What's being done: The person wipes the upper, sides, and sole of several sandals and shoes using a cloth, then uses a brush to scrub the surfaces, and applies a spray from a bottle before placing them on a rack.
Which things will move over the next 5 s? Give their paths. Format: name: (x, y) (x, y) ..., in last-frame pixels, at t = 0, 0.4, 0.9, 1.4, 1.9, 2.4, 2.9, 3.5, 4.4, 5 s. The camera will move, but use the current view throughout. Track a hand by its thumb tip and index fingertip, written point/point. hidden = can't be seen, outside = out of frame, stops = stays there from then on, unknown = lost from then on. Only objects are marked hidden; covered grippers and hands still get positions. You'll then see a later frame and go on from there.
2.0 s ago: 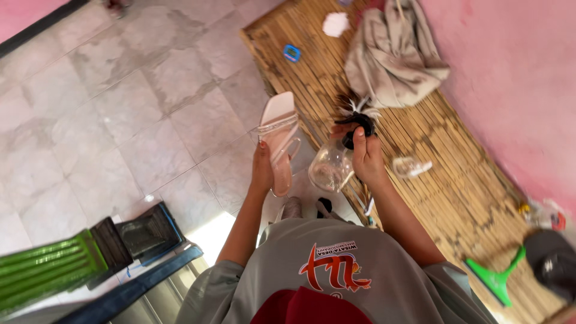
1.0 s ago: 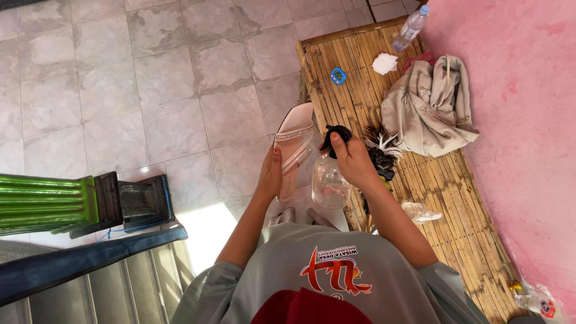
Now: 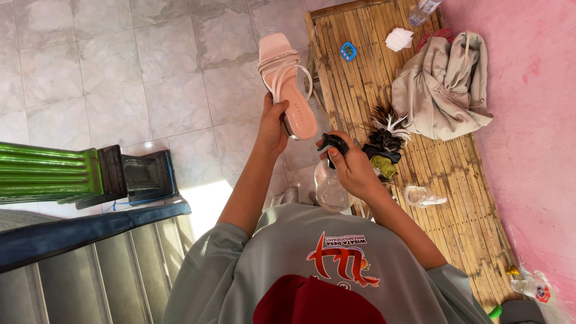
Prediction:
pink strappy sandal with black sole: (286, 86) (275, 93) (271, 103) (275, 96) (282, 97) (298, 124) (305, 144) (307, 134) (355, 189) (366, 192)
clear spray bottle with black trigger: (332, 180) (332, 183) (327, 184) (333, 176) (331, 177) (335, 165) (329, 164) (338, 159) (371, 252) (377, 245)
left hand: (284, 104)/(280, 87) (276, 108)/(279, 96) (277, 112)/(287, 103) (274, 100)/(295, 97) (274, 105)/(295, 107) (279, 124)/(305, 134) (288, 140)/(306, 159) (289, 126)/(308, 146) (354, 173)/(349, 196) (368, 181)/(358, 198)
right hand: (329, 149)/(327, 141) (328, 153)/(326, 142) (327, 155)/(326, 143) (330, 144)/(331, 134) (323, 149)/(325, 142) (332, 138)/(334, 130) (323, 132)/(327, 129) (337, 132)/(343, 127) (373, 252)/(376, 254) (364, 243)/(368, 246)

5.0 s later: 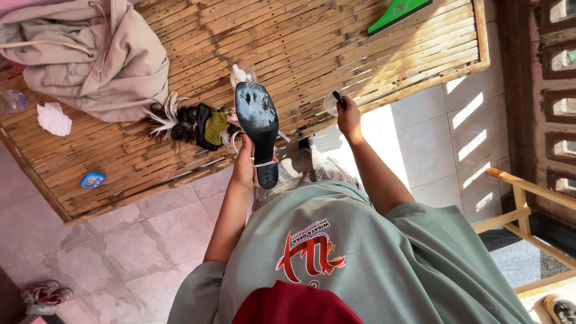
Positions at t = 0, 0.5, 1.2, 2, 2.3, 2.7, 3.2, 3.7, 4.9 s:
pink strappy sandal with black sole: (259, 132) (259, 107) (262, 92) (309, 89) (348, 95) (464, 121) (511, 142) (536, 144) (509, 129)
clear spray bottle with black trigger: (336, 104) (422, 101) stops
olive green and black cloth: (212, 128) (212, 128) (273, 110) (356, 105) (393, 138) (430, 171) (481, 180) (470, 189) (519, 189)
left hand: (243, 136)/(270, 139) (241, 111)/(271, 115) (244, 96)/(275, 106) (285, 91)/(316, 107) (328, 95)/(353, 108) (434, 132)/(446, 128) (503, 157)/(504, 144) (520, 164)/(515, 145) (529, 136)/(540, 112)
right hand: (337, 100)/(342, 93) (333, 104)/(333, 96) (283, 124)/(282, 116) (356, 138)/(362, 134) (419, 170)/(435, 166) (422, 204)/(461, 189) (485, 208)/(504, 189) (476, 218)/(487, 205) (560, 195)/(523, 158)

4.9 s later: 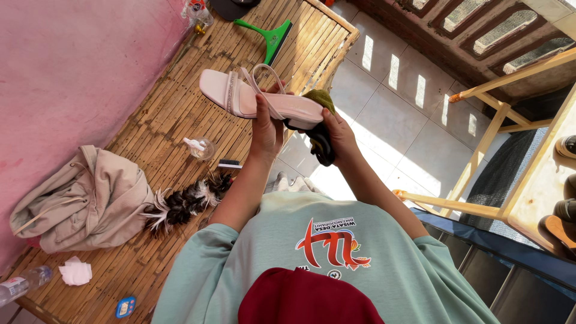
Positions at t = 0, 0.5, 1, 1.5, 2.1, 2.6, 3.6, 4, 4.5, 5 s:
pink strappy sandal with black sole: (261, 101) (249, 108) (251, 108) (264, 98) (304, 121) (307, 127) (307, 137) (307, 142) (301, 133) (295, 133)
olive green and black cloth: (321, 121) (310, 111) (322, 116) (293, 130) (303, 95) (314, 120) (319, 91) (305, 116) (339, 99) (303, 105)
left hand: (256, 98)/(277, 83) (255, 98)/(242, 97) (235, 100)/(257, 94) (245, 105)/(280, 96) (275, 113)/(303, 106) (309, 137)/(312, 121) (308, 155)/(309, 124) (307, 162)/(308, 130) (302, 154)/(305, 132) (301, 152)/(301, 130)
right hand: (326, 108)/(309, 106) (310, 115)/(307, 94) (325, 129)/(323, 105) (301, 150)/(292, 128) (307, 122)/(302, 103) (318, 130)/(317, 117) (319, 119)/(318, 97) (311, 127)/(306, 107) (335, 110)/(343, 91) (305, 128)/(304, 107)

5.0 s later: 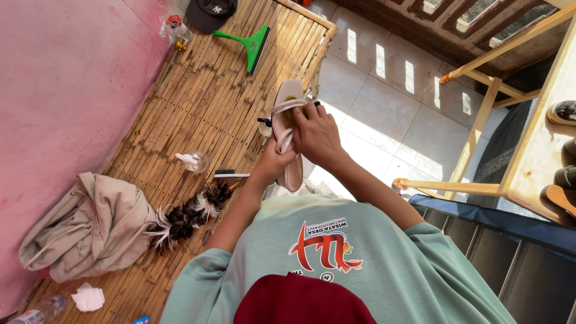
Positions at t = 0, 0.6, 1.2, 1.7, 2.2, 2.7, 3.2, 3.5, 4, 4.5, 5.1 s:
pink strappy sandal with black sole: (288, 135) (288, 131) (265, 120) (279, 120) (280, 113) (259, 100) (284, 109) (282, 112) (283, 121) (289, 129) (298, 130)
olive green and black cloth: (292, 106) (298, 87) (278, 133) (295, 105) (294, 104) (285, 123) (307, 87) (307, 119) (308, 107) (288, 116) (321, 71)
left hand: (295, 153)/(294, 131) (290, 146)/(293, 126) (246, 115)/(273, 111) (266, 117)/(284, 114) (270, 114)/(284, 110) (248, 106)/(262, 101) (278, 116)/(289, 110) (280, 119)/(282, 106) (272, 121)/(288, 119) (286, 133)/(286, 118) (298, 139)/(300, 129)
right hand: (296, 129)/(293, 108) (305, 112)/(297, 88) (292, 149)/(282, 134) (300, 122)/(294, 105) (299, 122)/(294, 100) (286, 158)/(284, 118) (306, 109)/(306, 86) (316, 135)/(308, 121) (307, 120)/(305, 103) (288, 130)/(282, 109) (320, 93)/(316, 69)

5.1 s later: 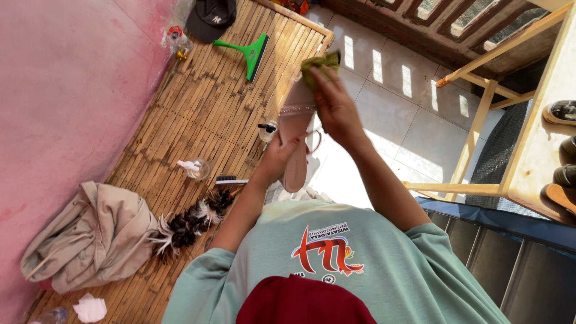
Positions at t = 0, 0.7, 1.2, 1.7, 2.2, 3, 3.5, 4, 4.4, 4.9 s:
pink strappy sandal with black sole: (296, 131) (276, 114) (292, 113) (292, 116) (276, 112) (262, 102) (268, 110) (284, 119) (282, 127) (298, 142)
olive green and black cloth: (318, 71) (301, 116) (301, 104) (309, 129) (299, 149) (301, 133) (296, 139) (306, 136) (321, 113) (304, 110)
left hand: (296, 140)/(299, 130) (278, 129)/(271, 106) (269, 112)/(296, 98) (279, 116)/(289, 104) (266, 117)/(259, 98) (273, 99)/(286, 101) (275, 103)/(285, 103) (279, 122)/(294, 122) (250, 109)/(299, 124) (276, 119)/(310, 133)
right hand: (317, 93)/(312, 70) (305, 127)/(295, 117) (287, 132)/(295, 90) (300, 139)/(308, 100) (283, 167)/(291, 123) (294, 159)/(297, 134) (295, 151)/(293, 137) (299, 147)/(299, 139) (314, 138)/(316, 114) (303, 119)/(300, 108)

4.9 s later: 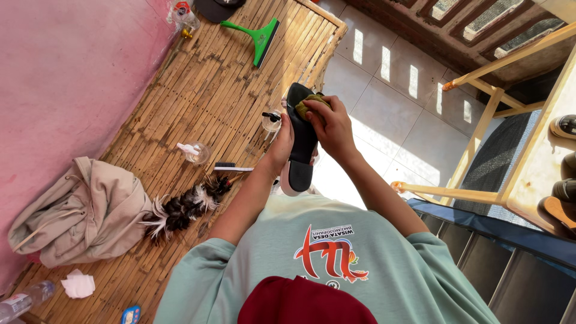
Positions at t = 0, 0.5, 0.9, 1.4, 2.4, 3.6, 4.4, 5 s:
pink strappy sandal with black sole: (301, 138) (297, 144) (291, 145) (299, 146) (298, 146) (300, 150) (291, 144) (284, 126)
olive green and black cloth: (311, 106) (298, 132) (285, 123) (293, 89) (305, 109) (308, 100) (311, 101) (307, 117)
left hand: (281, 113)/(315, 130) (280, 117)/(309, 130) (276, 121)/(301, 133) (282, 127)/(306, 150) (283, 126)/(307, 140) (285, 133)/(308, 159) (270, 121)/(307, 139) (263, 111)/(295, 115)
right hand: (308, 115)/(307, 103) (292, 138)/(293, 128) (284, 123)/(286, 115) (298, 91)/(297, 82) (305, 112)/(311, 99) (303, 101)/(308, 92) (313, 108)/(306, 87) (306, 129)/(302, 105)

